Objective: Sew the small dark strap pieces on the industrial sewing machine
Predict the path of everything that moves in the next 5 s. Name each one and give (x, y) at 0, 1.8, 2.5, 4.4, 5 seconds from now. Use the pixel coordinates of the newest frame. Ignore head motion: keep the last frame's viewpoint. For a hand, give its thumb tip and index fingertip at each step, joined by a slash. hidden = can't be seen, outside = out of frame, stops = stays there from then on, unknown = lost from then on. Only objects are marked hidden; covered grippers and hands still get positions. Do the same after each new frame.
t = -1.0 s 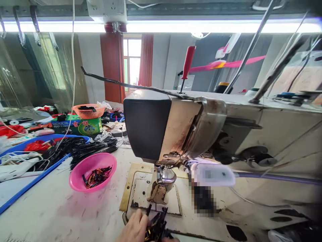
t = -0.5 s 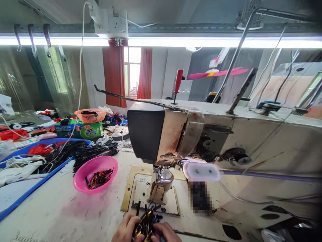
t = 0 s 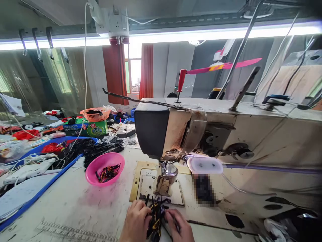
bunch of black straps with gold fittings: (155, 216) (160, 203) stops
metal thread snips: (170, 230) hidden (180, 188) hidden (177, 199)
left hand: (145, 215)/(150, 216) (157, 174)/(166, 171) (157, 176)/(166, 171) unknown

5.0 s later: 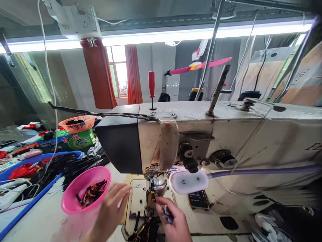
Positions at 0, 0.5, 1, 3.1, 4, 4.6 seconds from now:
metal thread snips: (168, 215) (166, 212) (161, 209) (168, 212) (161, 223) (160, 219)
small black strap with gold fitting: (153, 194) (152, 197) (152, 188) (152, 186) (153, 195) (153, 187)
left hand: (125, 191)/(130, 188) (147, 199)/(158, 190) (149, 185)/(156, 184) (149, 190)/(154, 188) (147, 191)/(155, 191) (146, 189)/(152, 190)
right hand: (158, 203)/(154, 201) (157, 204)/(148, 197) (162, 199)/(149, 189) (153, 201)/(149, 189) (156, 202)/(154, 190) (161, 203)/(152, 191)

